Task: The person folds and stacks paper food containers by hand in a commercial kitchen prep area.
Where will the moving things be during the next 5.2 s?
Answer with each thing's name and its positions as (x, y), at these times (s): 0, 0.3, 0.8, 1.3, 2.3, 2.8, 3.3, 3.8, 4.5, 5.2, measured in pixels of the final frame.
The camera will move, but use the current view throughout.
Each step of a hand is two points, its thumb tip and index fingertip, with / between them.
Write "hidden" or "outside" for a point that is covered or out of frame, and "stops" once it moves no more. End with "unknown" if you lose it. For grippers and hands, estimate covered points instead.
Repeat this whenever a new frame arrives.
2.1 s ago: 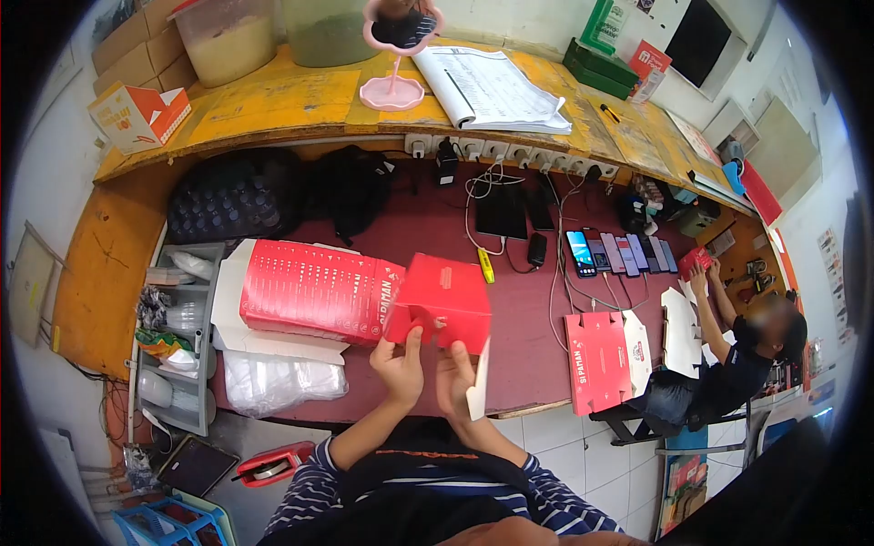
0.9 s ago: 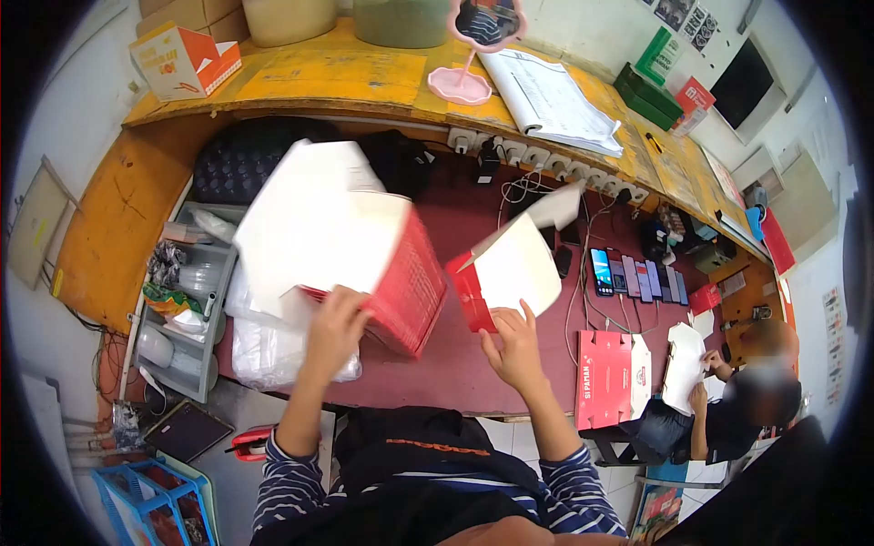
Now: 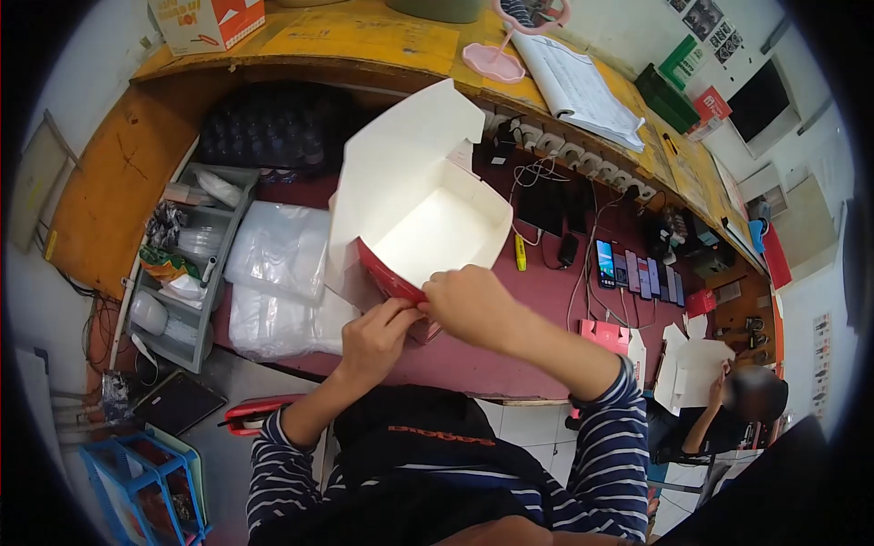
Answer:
stack of nested red and white paper food boxes: (382, 277) (365, 258) (405, 282) (449, 304) (532, 343) (528, 340) (526, 336) (521, 332) (514, 323) (514, 316)
left hand: (405, 319)/(416, 310) (388, 314)/(398, 295) (445, 323)/(431, 298) (419, 366)/(417, 355) (434, 341)/(434, 329) (438, 347)/(436, 334) (444, 350)/(443, 337) (447, 351)/(447, 336) (459, 355)/(457, 343) (467, 371)/(466, 354)
right hand: (423, 304)/(439, 298) (400, 292)/(413, 287) (466, 186)/(489, 187) unknown

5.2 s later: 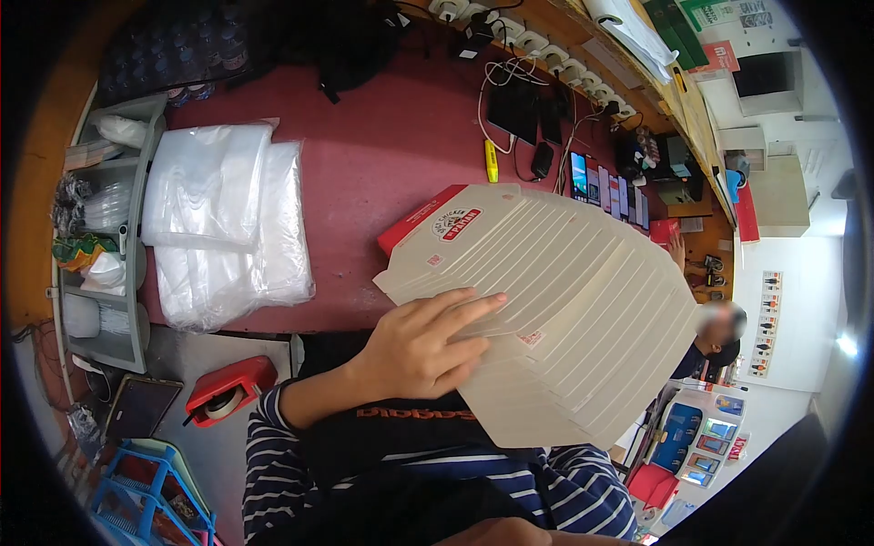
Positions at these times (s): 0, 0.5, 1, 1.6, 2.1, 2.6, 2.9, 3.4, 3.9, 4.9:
stack of nested red and white paper food boxes: (546, 300) (547, 299) (553, 301) (562, 299) (488, 266) (595, 482) (575, 542) outside outside outside
left hand: (473, 358)/(473, 341) (485, 370)/(480, 353) (493, 375)/(491, 361) (479, 366)/(467, 304) (523, 274)/(528, 253) (574, 505)/(578, 500) outside outside outside outside

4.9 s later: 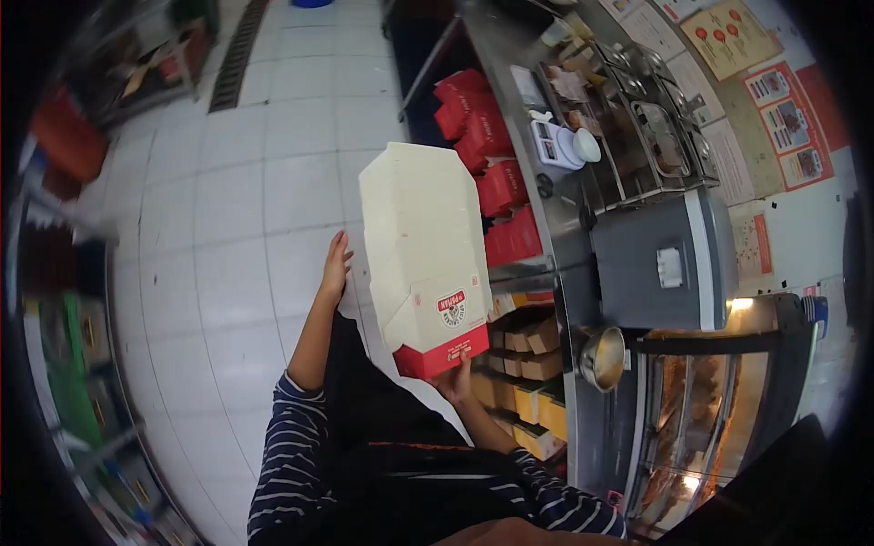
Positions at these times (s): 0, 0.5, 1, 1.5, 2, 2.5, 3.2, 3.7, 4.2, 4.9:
stack of nested red and white paper food boxes: (426, 262) (482, 158) (462, 188) (470, 187) (506, 227) hidden hidden hidden hidden hidden
left hand: (338, 240)/(341, 236) (357, 200)/(348, 197) (455, 115)/(459, 123) (474, 136)/(477, 135) (511, 157)/(514, 161) (442, 164)/(442, 171) (357, 265)/(354, 258) (434, 393)/(432, 380) outside outside
right hand: (466, 351)/(441, 342) (477, 190)/(468, 185) (450, 230)/(447, 228) (447, 227)/(446, 232) (518, 233)/(513, 227) (529, 227)/(521, 222) (368, 359)/(371, 368) (476, 536)/(475, 534) outside unknown

